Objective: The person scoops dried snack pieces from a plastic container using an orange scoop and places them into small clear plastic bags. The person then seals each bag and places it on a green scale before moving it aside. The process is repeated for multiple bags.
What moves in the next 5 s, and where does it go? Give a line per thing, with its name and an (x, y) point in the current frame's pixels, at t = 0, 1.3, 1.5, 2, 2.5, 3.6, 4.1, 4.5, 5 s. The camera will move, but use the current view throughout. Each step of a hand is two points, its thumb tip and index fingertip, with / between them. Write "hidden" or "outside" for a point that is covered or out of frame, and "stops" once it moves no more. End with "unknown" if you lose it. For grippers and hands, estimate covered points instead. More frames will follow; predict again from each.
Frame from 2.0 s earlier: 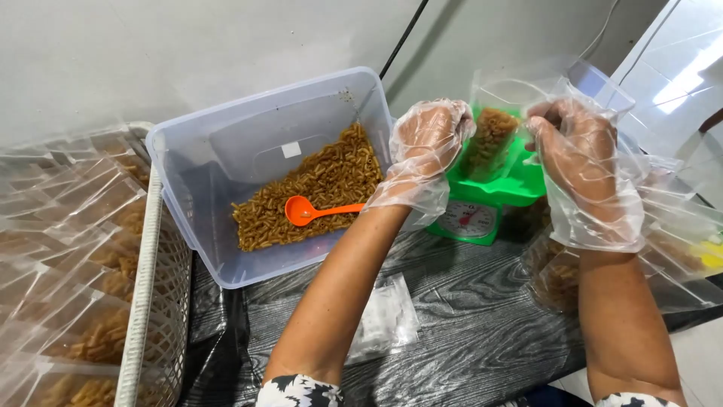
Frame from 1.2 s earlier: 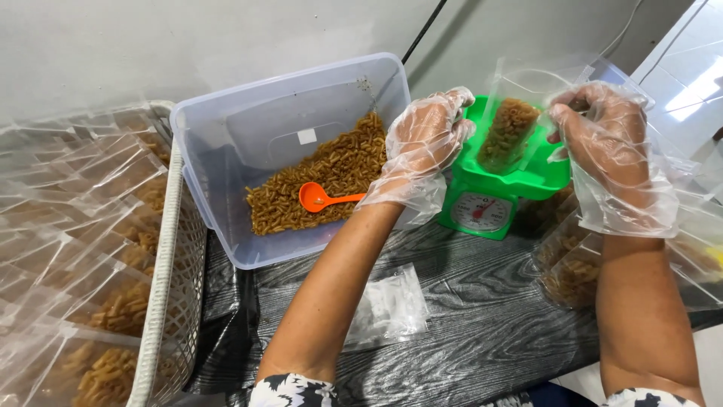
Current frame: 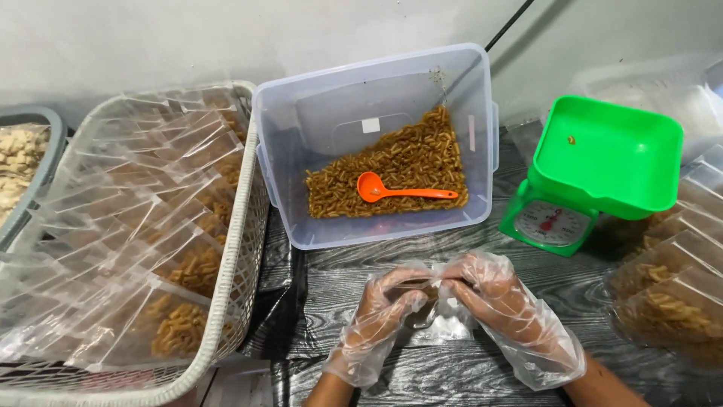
clear plastic snack bag: (427, 297) (421, 300) (421, 288) (424, 344) (586, 283) (636, 275) stops
clear plastic snack bag: (444, 304) (444, 304) (444, 304) (444, 304) (444, 304) (444, 304) (444, 304) (418, 302) (391, 309)
left hand: (424, 293)/(431, 279) (401, 294)/(413, 281) (426, 313)/(417, 266) (416, 324)/(459, 326) (541, 316)/(541, 295) (536, 338)/(549, 300) (431, 321)/(402, 253) (380, 351)/(331, 273) (398, 376)/(337, 272)
right hand: (448, 283)/(442, 276) (440, 283)/(439, 290) (449, 280)/(450, 281) (466, 308)/(460, 310) (605, 281)/(614, 279) (539, 281)/(538, 276) (460, 276)/(453, 255) (465, 287)/(461, 283) (438, 305)/(430, 300)

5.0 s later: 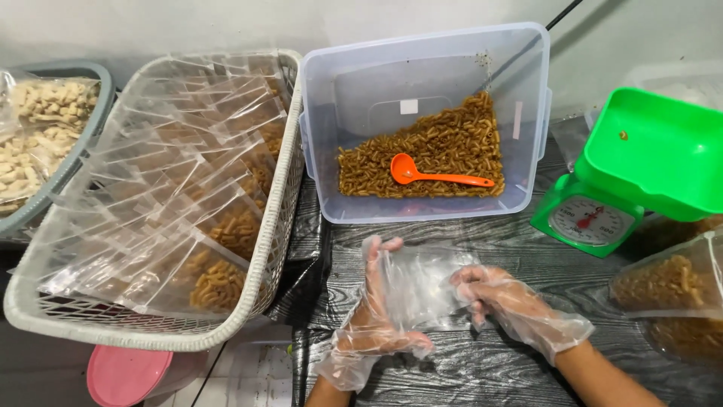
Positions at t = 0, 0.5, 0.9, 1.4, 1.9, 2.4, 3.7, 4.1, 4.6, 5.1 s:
orange plastic scoop: (425, 176) (425, 176) (425, 176) (425, 176) (425, 176) (425, 176) (423, 173) (417, 174) (421, 169) (468, 161)
clear plastic snack bag: (421, 285) (427, 301) (430, 302) (429, 299) (420, 305) (411, 310) (385, 238) (371, 237) (373, 232) (375, 239)
left hand: (426, 348)/(372, 242) (445, 352)/(437, 244) (432, 351)/(442, 252) (424, 357)/(435, 250) (400, 331)/(426, 282) (429, 328)/(443, 255) (425, 253)/(400, 217) (415, 261)/(393, 207) stops
right hand: (460, 290)/(452, 285) (455, 296)/(422, 293) (444, 317)/(429, 312) (437, 310)/(428, 294) (465, 286)/(434, 304) (435, 327)/(435, 330) (461, 183)/(468, 185) (458, 177)/(455, 168) (447, 161)/(438, 157) (498, 155)/(491, 148)

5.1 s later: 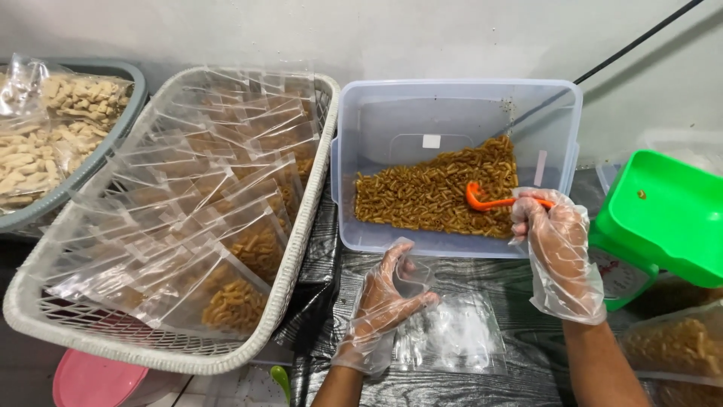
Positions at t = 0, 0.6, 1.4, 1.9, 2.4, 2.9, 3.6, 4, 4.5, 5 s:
orange plastic scoop: (493, 205) (506, 205) (470, 235) (444, 259) (442, 228) (507, 217) (477, 233) (444, 264) (454, 242) (467, 227)
left hand: (436, 296)/(411, 242) (433, 296)/(409, 243) (433, 291)/(401, 240) (435, 289)/(397, 236) (435, 292)/(403, 242) stops
right hand: (523, 203)/(517, 195) (531, 206)/(524, 199) (497, 257)/(502, 244) (477, 318)/(467, 301) (474, 224)/(474, 219) (551, 227)/(543, 218) (510, 260)/(508, 240) (496, 311)/(474, 288) (505, 257)/(497, 245) (511, 226)/(507, 218)

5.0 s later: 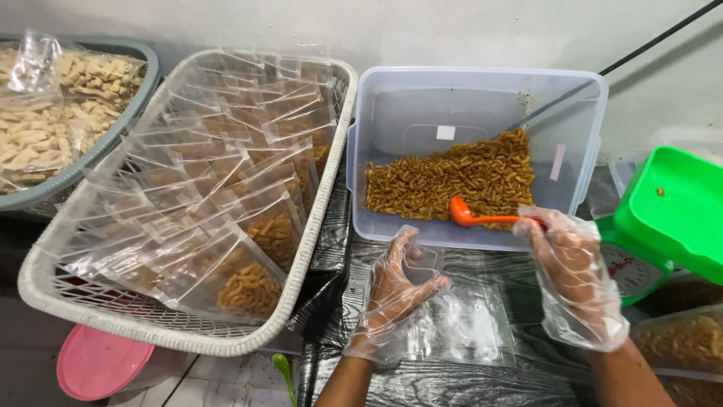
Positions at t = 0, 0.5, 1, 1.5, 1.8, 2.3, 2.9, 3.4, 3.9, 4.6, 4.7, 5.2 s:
orange plastic scoop: (481, 219) (522, 224) (505, 222) (460, 249) (469, 243) (454, 212) (511, 217) (495, 230) (460, 249) (398, 206) (412, 204) (484, 208)
right hand: (526, 220)/(523, 211) (563, 229)/(558, 220) (552, 234)/(551, 223) (504, 311)/(493, 287) (522, 286)/(508, 263) (486, 215)/(486, 214) (555, 220)/(545, 205) (549, 243)/(550, 230) (504, 324)/(489, 295) (431, 200)/(427, 196) (440, 204)/(435, 199) (551, 210)/(529, 194)

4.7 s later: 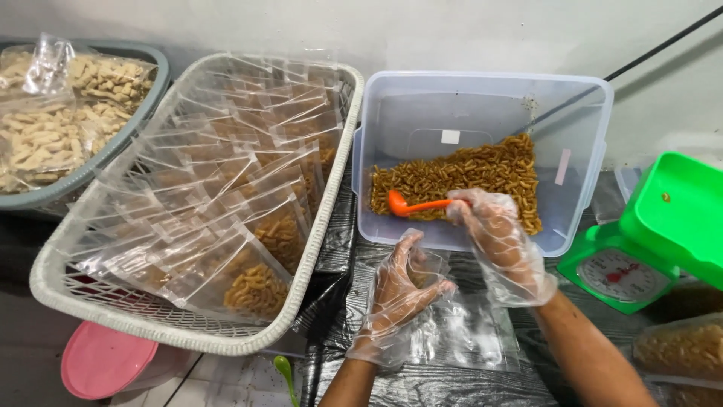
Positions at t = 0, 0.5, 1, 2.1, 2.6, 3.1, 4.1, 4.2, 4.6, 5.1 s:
orange plastic scoop: (417, 207) (488, 212) (502, 223) (404, 203) (442, 188) (496, 204) (443, 204) (427, 203) (451, 202) (507, 197)
right hand: (445, 207)/(440, 202) (556, 214)/(534, 198) (547, 233)/(546, 220) (436, 207)/(430, 205) (476, 194)/(467, 182) (539, 212)/(531, 201) (481, 214)/(480, 200) (460, 209)/(457, 201) (480, 207)/(476, 201) (554, 202)/(543, 188)

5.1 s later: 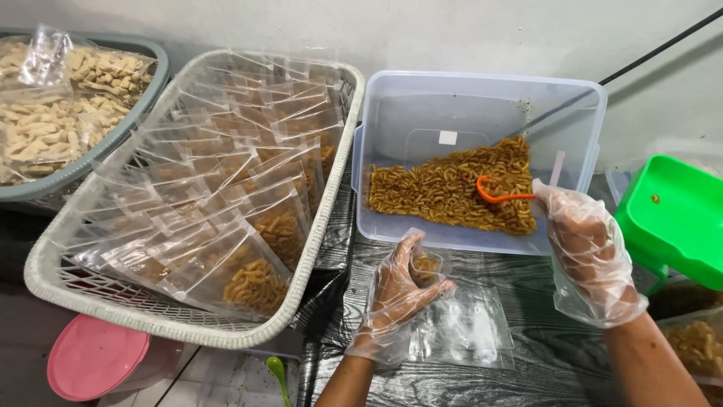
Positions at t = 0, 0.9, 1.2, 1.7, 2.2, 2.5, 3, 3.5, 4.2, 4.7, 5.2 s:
orange plastic scoop: (504, 198) (467, 253) (460, 260) (471, 235) (445, 205) (445, 212) stops
clear plastic snack bag: (427, 268) (426, 269) (424, 267) (412, 281) (408, 297) (436, 319) (491, 311) (502, 295) (492, 305) (501, 318) (492, 297)
left hand: (453, 284)/(420, 232) (452, 285)/(419, 233) (450, 288)/(422, 238) (424, 299)/(419, 240) (421, 296)/(423, 233) (445, 320)/(455, 248) (511, 354)/(489, 278) (453, 320)/(453, 308) (438, 321)/(431, 315) (451, 329)/(446, 318) (444, 313)/(444, 303)
right hand: (550, 203)/(540, 190) (523, 318)/(502, 298) (520, 347)/(495, 327) (561, 312)/(544, 304) (496, 210)/(483, 216) (485, 299)/(468, 270) (512, 290)/(514, 286) (537, 258)/(545, 255) (558, 277)/(555, 292) (562, 301)/(563, 305) (525, 264)/(541, 263)

